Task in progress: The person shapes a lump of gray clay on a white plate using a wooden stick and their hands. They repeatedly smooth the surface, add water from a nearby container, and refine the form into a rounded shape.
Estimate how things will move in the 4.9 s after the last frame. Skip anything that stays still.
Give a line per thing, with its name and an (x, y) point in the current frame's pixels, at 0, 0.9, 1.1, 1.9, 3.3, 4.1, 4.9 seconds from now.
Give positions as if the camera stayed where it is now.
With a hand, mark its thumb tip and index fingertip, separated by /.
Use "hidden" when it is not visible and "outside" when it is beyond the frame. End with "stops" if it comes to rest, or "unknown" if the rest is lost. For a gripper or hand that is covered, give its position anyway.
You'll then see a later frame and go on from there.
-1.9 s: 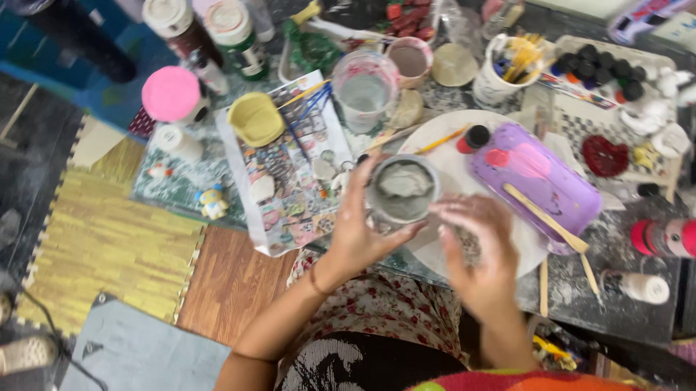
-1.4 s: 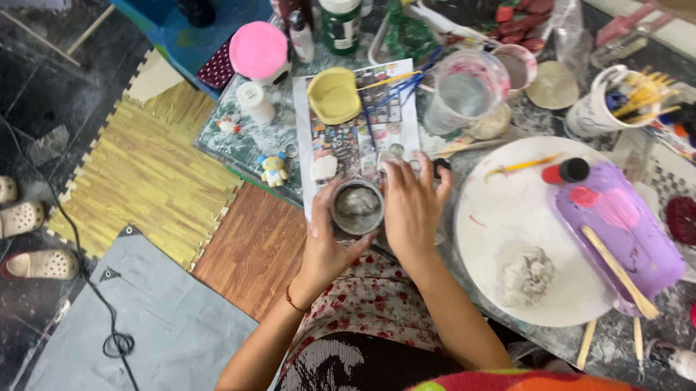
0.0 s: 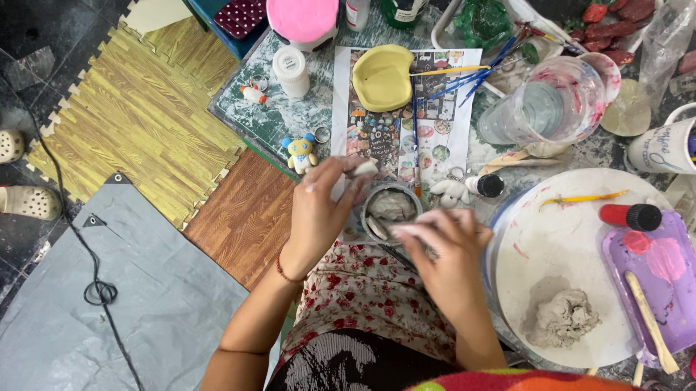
small whitish piece of clay: (363, 167) (399, 212) (402, 208) (398, 209) (395, 209) (395, 209) (387, 211)
left hand: (362, 180)/(360, 163) (390, 221)/(398, 201) (392, 221)/(402, 198) (390, 215)/(397, 194) (386, 220)/(390, 199) (385, 219)/(388, 202) (377, 221)/(376, 208)
right hand: (395, 240)/(396, 228) (409, 215)/(410, 195) (415, 215)/(416, 192) (401, 230)/(412, 208) (399, 232)/(415, 211) (404, 216)/(405, 196) (391, 218)/(394, 201)

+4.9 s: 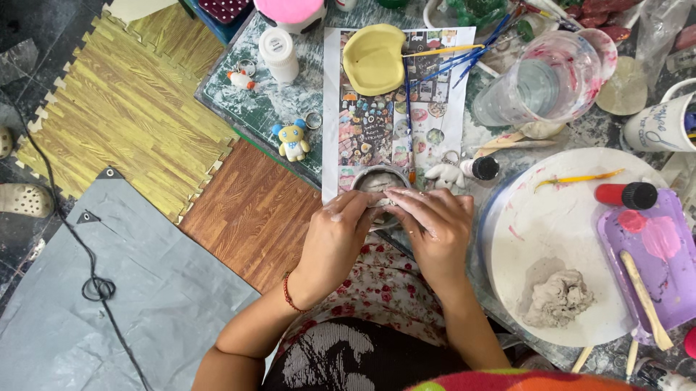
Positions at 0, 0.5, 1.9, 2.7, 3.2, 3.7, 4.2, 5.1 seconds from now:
left hand: (375, 211)/(374, 198) (370, 215)/(382, 183) (376, 225)/(380, 211) (379, 210)/(387, 187) (383, 218)/(394, 193) (365, 223)/(370, 211) (379, 214)/(375, 194) (368, 205)/(372, 187)
right hand: (390, 209)/(392, 191) (392, 214)/(395, 184) (405, 213)/(412, 184) (399, 209)/(403, 194) (404, 213)/(403, 191) (405, 211)/(405, 187) (386, 225)/(389, 205) (392, 211)/(399, 200)

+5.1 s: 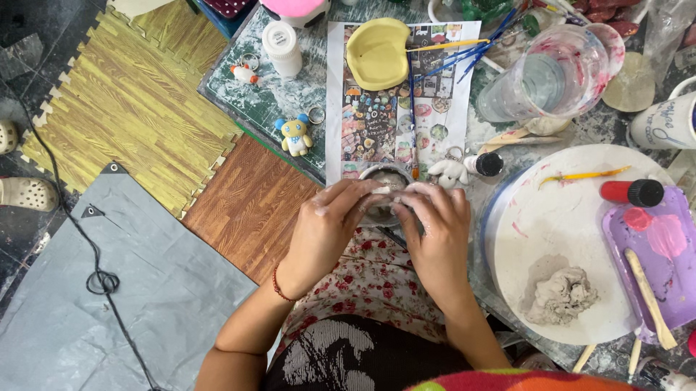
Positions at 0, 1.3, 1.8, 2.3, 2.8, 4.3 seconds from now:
left hand: (369, 202)/(374, 184) (383, 214)/(380, 195) (358, 218)/(386, 190) (365, 219)/(376, 207) (362, 214)/(380, 193) (364, 209)/(370, 185)
right hand: (393, 209)/(401, 197) (400, 207)/(407, 190) (404, 206)/(409, 191) (403, 204)/(407, 192) (401, 202)/(411, 191) (381, 203)/(385, 189)

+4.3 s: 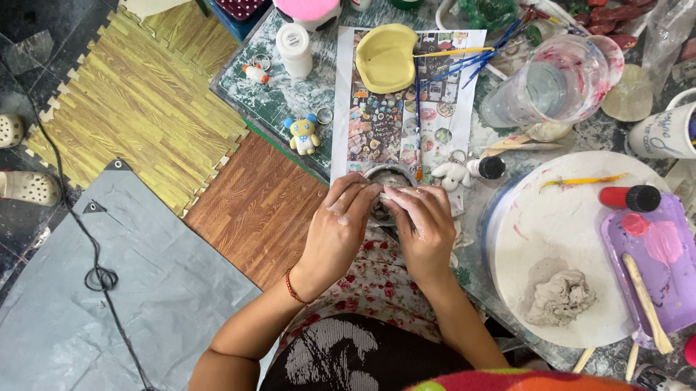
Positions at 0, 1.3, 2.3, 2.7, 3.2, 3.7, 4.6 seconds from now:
small round gray cup of clay: (388, 193) (388, 193) (427, 193) (512, 241) (590, 298) (492, 240) (456, 168)
left hand: (369, 206)/(376, 184) (375, 228)/(383, 183) (418, 221)/(414, 162) (477, 265)/(492, 189) (531, 311)/(570, 237) (482, 268)/(480, 194) (458, 198)/(457, 128)
right hand: (387, 201)/(390, 187) (401, 220)/(393, 201) (417, 221)/(424, 201) (505, 280)/(525, 258) (571, 337)/(613, 325) (502, 276)/(541, 252) (573, 119)/(612, 110)

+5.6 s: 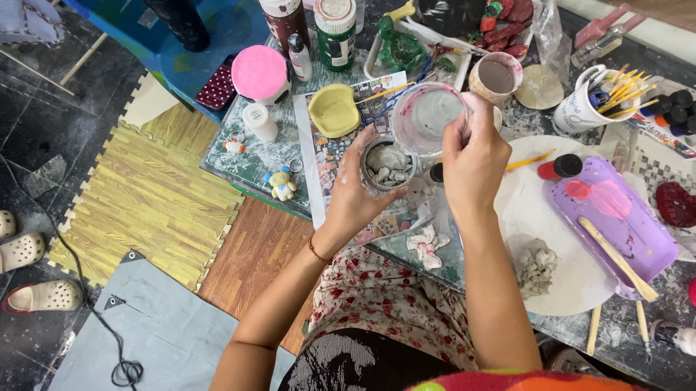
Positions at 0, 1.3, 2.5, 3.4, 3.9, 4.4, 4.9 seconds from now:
small round gray cup of clay: (388, 166) (385, 163) (383, 166) (392, 194) (395, 200) (394, 205) (395, 207)
clear plastic water cup with pink stains: (431, 119) (428, 128) (450, 117) (460, 115) stops
left hand: (405, 192)/(368, 128) (404, 191)/(366, 130) (399, 190)/(359, 136) (403, 223)/(377, 165) (401, 232)/(379, 173) (400, 238)/(378, 185) (401, 240)/(372, 186)
right hand: (457, 117)/(466, 95) (457, 122)/(462, 103) (476, 116)/(488, 107) (413, 215)/(392, 200) (414, 228)/(393, 214) (411, 229)/(392, 216) (411, 234)/(396, 221)

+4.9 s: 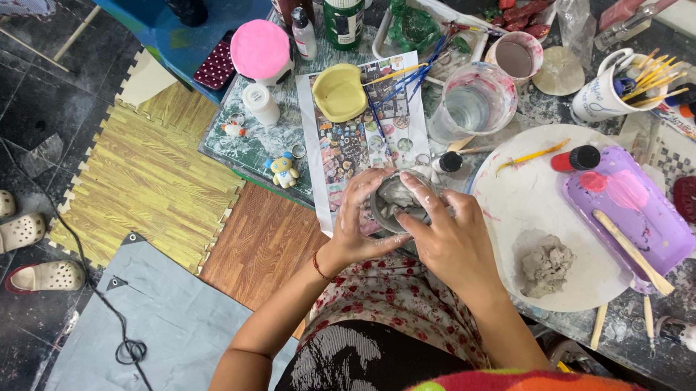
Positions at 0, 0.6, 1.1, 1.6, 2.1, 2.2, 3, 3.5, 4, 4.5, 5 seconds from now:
small round gray cup of clay: (402, 201) (403, 201) (403, 197) (405, 198) (405, 199) (403, 199) (396, 194) (388, 199) (369, 195) (355, 175) (364, 151)
left hand: (408, 234)/(379, 179) (407, 232)/(381, 181) (407, 229)/(387, 174) (411, 229)/(390, 176) (413, 230)/(393, 181) (412, 231)/(394, 182) (407, 226)/(381, 171) (399, 228)/(375, 170) (381, 220)/(353, 167) (376, 196)/(337, 150) (379, 181)/(353, 136)
right hand: (418, 229)/(403, 215) (417, 229)/(406, 215) (413, 227)/(398, 215) (438, 237)/(418, 214) (434, 237)/(417, 218) (438, 237)/(420, 215) (428, 234)/(410, 211) (415, 220)/(402, 189) (377, 204)/(384, 174) (370, 177)/(386, 173) (395, 181)/(405, 179)

